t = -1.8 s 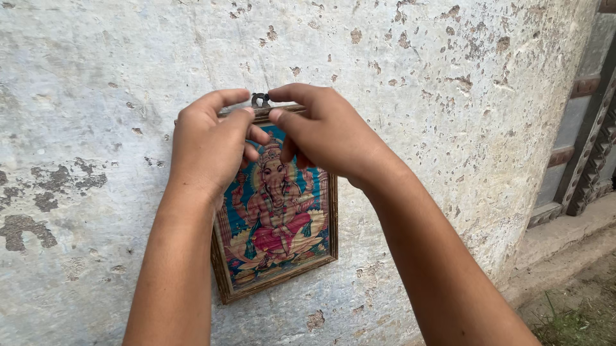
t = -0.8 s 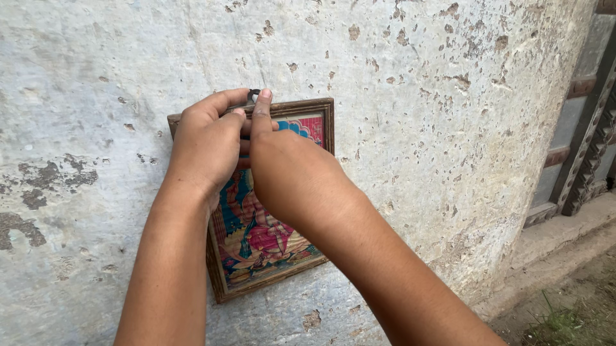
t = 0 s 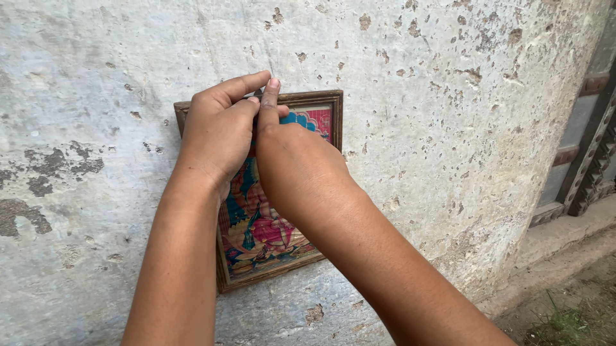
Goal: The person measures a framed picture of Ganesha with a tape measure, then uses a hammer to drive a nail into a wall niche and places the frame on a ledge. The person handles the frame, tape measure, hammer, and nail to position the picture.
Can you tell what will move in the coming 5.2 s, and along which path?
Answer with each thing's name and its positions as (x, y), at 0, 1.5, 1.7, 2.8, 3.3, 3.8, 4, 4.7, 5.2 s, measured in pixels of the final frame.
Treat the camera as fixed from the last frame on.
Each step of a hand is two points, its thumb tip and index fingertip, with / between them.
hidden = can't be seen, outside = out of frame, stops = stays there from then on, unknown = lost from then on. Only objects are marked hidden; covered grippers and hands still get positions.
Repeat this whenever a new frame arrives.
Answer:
clump of green grass: (566, 327) (566, 327) (566, 327) (566, 327) (566, 327) (566, 327) (566, 327) (566, 327) outside
left hand: (254, 98)/(272, 72) (250, 84)/(268, 75) (251, 86)/(266, 75) (472, 294)/(456, 314) outside outside outside outside outside
right hand: (282, 155)/(286, 87) (265, 126)/(261, 108) (268, 130)/(263, 106) (480, 318)/(482, 319) outside outside outside outside outside

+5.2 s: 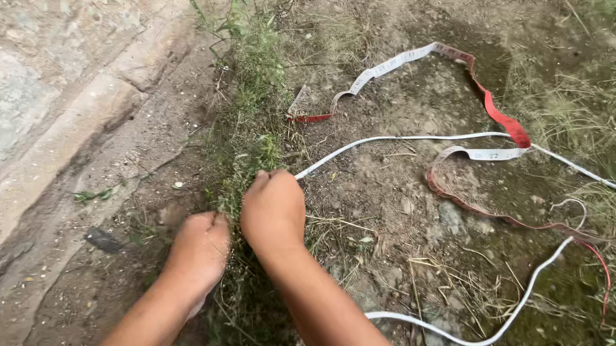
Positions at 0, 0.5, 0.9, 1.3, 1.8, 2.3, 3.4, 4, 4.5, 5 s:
red and white tape measure: (504, 120) (504, 120) (504, 120) (504, 120) (504, 120) (504, 120) (491, 94) (477, 123) hidden hidden
white electrical cable: (371, 139) (334, 170) (332, 193) (352, 178) (403, 178) (406, 179) (380, 182) (349, 225) (316, 316) outside
clump of green grass: (236, 235) (162, 271) (132, 288) (192, 252) (355, 176) (364, 163) (302, 190) (201, 261) outside hidden
left hand: (225, 218)/(229, 238) (143, 254)/(149, 258) (114, 264)/(117, 272) (166, 182)/(157, 166) (280, 128)/(260, 110) (296, 146)/(284, 142) (275, 155)/(274, 163) (190, 195)/(196, 199) (131, 194)/(131, 183) outside
right hand: (264, 174)/(263, 188) (152, 169)/(158, 192) (129, 213)/(141, 221) (238, 167)/(254, 153) (337, 147)/(361, 110) (338, 158)/(338, 141) (291, 153)/(287, 148) (204, 194)/(211, 187) (163, 143)/(187, 153) unknown

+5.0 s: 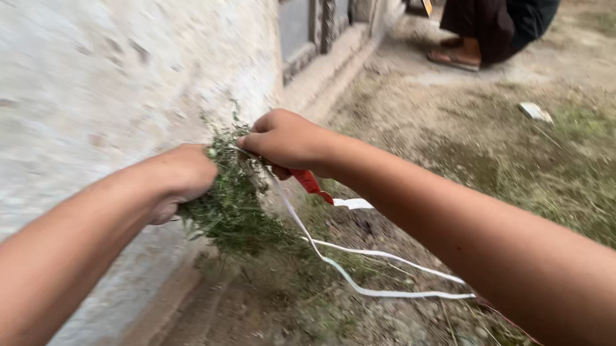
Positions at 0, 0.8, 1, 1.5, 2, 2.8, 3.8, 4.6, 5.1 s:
red and white tape measure: (322, 195) (133, 199) outside outside hidden hidden hidden hidden hidden
white electrical cable: (337, 269) (244, 316) outside outside hidden hidden hidden hidden hidden
clump of green grass: (231, 202) outside outside outside hidden hidden hidden hidden hidden
left hand: (211, 173)/(224, 176) (89, 145)/(73, 100) (51, 98)/(28, 60) outside unknown
right hand: (239, 141)/(253, 159) (82, 54)/(100, 65) outside/(5, 31) outside unknown

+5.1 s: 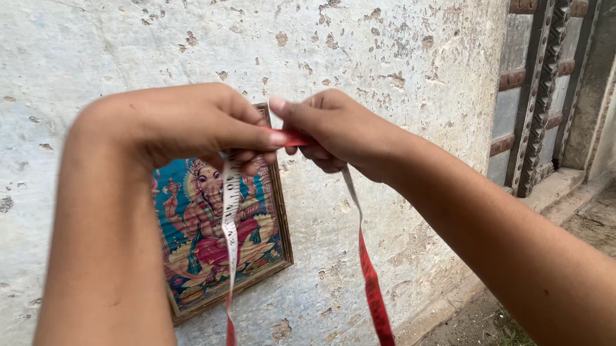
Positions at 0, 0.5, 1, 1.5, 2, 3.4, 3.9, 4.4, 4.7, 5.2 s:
red and white tape measure: (294, 139) (297, 154) (287, 149) (284, 128) (244, 113) (196, 172) (218, 157) (255, 185) (200, 191) (217, 203)
left hand: (284, 141)/(259, 172) (320, 149)/(303, 173) (307, 141)/(288, 167) (266, 140)/(240, 160) (241, 137)/(233, 162) (231, 144)/(214, 154) (240, 134)/(220, 158) (306, 165)/(275, 184) (237, 159)/(222, 175) (236, 133)/(228, 168)
right hand: (278, 101)/(303, 146) (285, 110)/(301, 151) (282, 102)/(301, 146) (306, 86)/(333, 128) (310, 89)/(339, 130) (299, 101)/(329, 134) (302, 109)/(331, 145) (278, 124)/(296, 161) (293, 122)/(316, 156) (286, 138)/(295, 148)

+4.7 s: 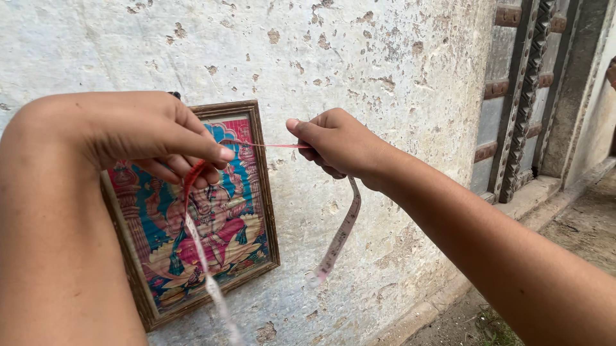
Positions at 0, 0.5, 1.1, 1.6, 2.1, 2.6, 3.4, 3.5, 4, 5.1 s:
red and white tape measure: (191, 187) (208, 201) (140, 165) (142, 208) (77, 195) (73, 198) (63, 197) (66, 199) (61, 198) (76, 225)
left hand: (230, 157)/(213, 172) (230, 130)/(220, 165) (140, 170)/(143, 164) (199, 130)/(195, 161) (119, 130)/(119, 147) (103, 143)/(103, 158) (95, 139)/(93, 154) (95, 141)/(92, 156) (94, 142)/(90, 156) (104, 173)/(92, 186)
right hand: (288, 122)/(310, 157) (280, 138)/(289, 148) (282, 117)/(278, 141) (226, 113)/(228, 132) (279, 118)/(284, 127) (290, 128)/(293, 136) (291, 125)/(294, 129) (295, 123)/(295, 126) (294, 120)/(292, 125) (296, 139)/(295, 143)

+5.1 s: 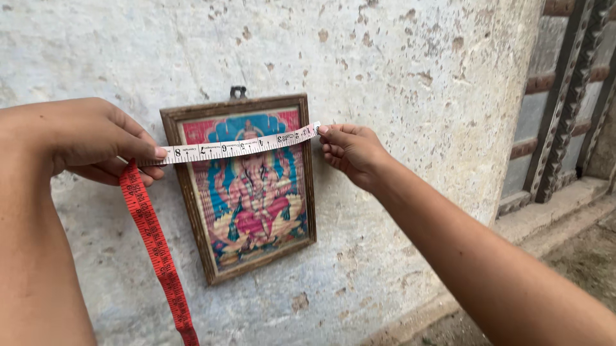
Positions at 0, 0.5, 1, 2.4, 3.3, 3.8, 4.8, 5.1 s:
red and white tape measure: (138, 197) (151, 271) (183, 310) (224, 294) (227, 302) (243, 323) (280, 189) (269, 168)
left hand: (160, 155)/(150, 165) (185, 239)/(175, 250) (194, 280)/(189, 289) (229, 298)/(224, 316) (233, 304)/(229, 315) (233, 316)/(236, 319) (292, 120)/(284, 126) (290, 111)/(289, 112)
right hand: (324, 130)/(323, 135) (323, 197)/(327, 203) (332, 231)/(338, 234) (231, 110)/(235, 104) (192, 115)/(200, 110) (195, 131)/(201, 130) (309, 160)/(300, 178) (311, 188)/(306, 214)

